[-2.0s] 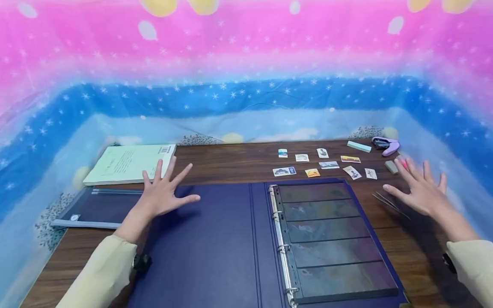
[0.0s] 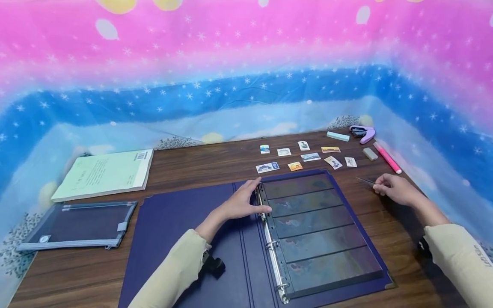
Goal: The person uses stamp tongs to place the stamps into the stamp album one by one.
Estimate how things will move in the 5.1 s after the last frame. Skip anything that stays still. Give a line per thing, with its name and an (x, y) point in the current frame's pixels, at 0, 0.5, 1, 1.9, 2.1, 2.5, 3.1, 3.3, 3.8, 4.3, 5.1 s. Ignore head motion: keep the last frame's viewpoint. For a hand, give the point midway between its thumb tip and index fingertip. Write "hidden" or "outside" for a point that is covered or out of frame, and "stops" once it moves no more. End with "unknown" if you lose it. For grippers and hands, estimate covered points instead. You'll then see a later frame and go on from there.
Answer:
metal stamp tongs: (371, 182) (367, 168) (355, 158) (297, 159) (292, 162) (288, 163) (284, 163) (284, 163) stops
right hand: (363, 185) (358, 168) (345, 157) (290, 160) (287, 162) (284, 163) (281, 164) (282, 164) (281, 164) (283, 164) (275, 160)

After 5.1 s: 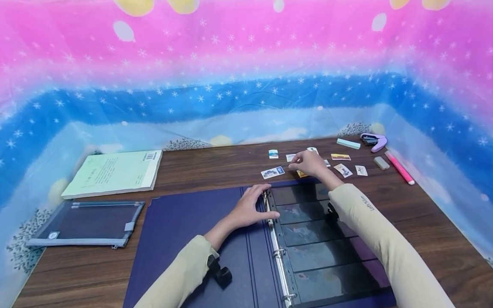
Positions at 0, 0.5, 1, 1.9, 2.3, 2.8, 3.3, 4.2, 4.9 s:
metal stamp tongs: (290, 166) (290, 169) (290, 165) (289, 168) (293, 168) (290, 171) (286, 171) (283, 172) (281, 172)
wide blue and white stamp: (273, 173) (273, 173) (273, 173) (273, 173) (273, 173) (270, 174) (266, 173) (263, 175) (262, 175)
right hand: (284, 165) (284, 169) (284, 166) (283, 167) (288, 169) (287, 172) (282, 172) (276, 170) (274, 171)

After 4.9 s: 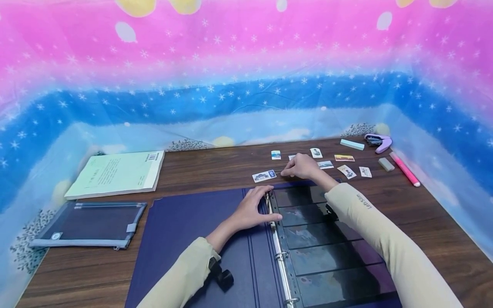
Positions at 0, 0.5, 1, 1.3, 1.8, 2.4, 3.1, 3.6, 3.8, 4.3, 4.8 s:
metal stamp tongs: (283, 173) (283, 172) (283, 171) (285, 167) (296, 162) (298, 162) (305, 161) (321, 167) (321, 170) (317, 180) (316, 183)
wide blue and white stamp: (264, 176) (264, 178) (266, 179) (267, 173) (276, 168) (280, 169) (285, 166) (301, 175) (301, 179) (300, 190) (300, 193)
left hand: (271, 198) (271, 198) (270, 198) (270, 198) (274, 192) (279, 194) (283, 196) (281, 195) stops
right hand: (277, 172) (277, 172) (276, 171) (278, 166) (289, 163) (292, 164) (299, 162) (313, 169) (314, 172) (312, 180) (313, 183)

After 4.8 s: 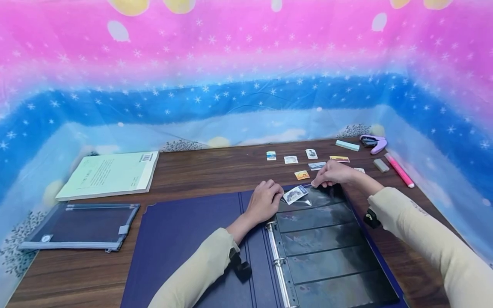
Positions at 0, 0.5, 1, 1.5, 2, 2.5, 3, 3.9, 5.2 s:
metal stamp tongs: (311, 184) (315, 185) (315, 186) (313, 191) (310, 193) (308, 193) (308, 172) (284, 152) (282, 149)
right hand: (308, 184) (311, 184) (311, 184) (309, 187) (306, 189) (305, 189) (301, 172) (279, 151) (276, 147)

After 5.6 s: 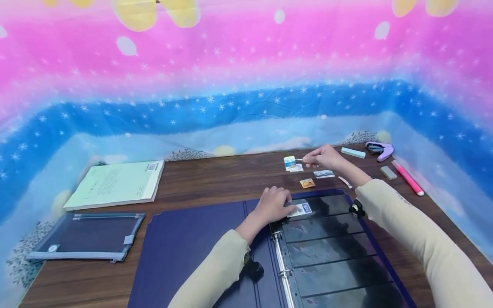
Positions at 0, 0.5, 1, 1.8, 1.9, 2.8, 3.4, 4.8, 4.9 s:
metal stamp tongs: (303, 160) (321, 179) (324, 188) (326, 195) (327, 194) (327, 196) (336, 177) (319, 179) (319, 179)
small teal and white stamp: (290, 163) (307, 184) (314, 194) (317, 201) (317, 202) (319, 206) stops
right hand: (297, 158) (312, 177) (316, 186) (319, 191) (318, 191) (319, 192) (328, 175) (313, 177) (313, 177)

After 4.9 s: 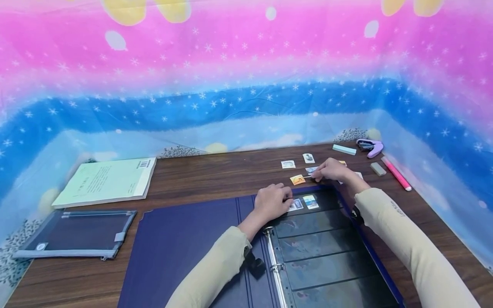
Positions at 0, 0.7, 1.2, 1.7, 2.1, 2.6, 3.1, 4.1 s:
metal stamp tongs: (310, 176) (326, 176) (333, 185) (334, 188) (331, 188) (331, 191) (332, 189) (320, 168)
orange stamp: (297, 180) (312, 180) (320, 189) (321, 193) (322, 195) (323, 199) stops
left hand: (285, 197) (292, 197) (291, 197) (291, 196) (291, 197) (291, 197) (291, 197) (291, 219)
right hand: (305, 174) (320, 173) (326, 181) (327, 182) (325, 184) (323, 185) (324, 182) (312, 169)

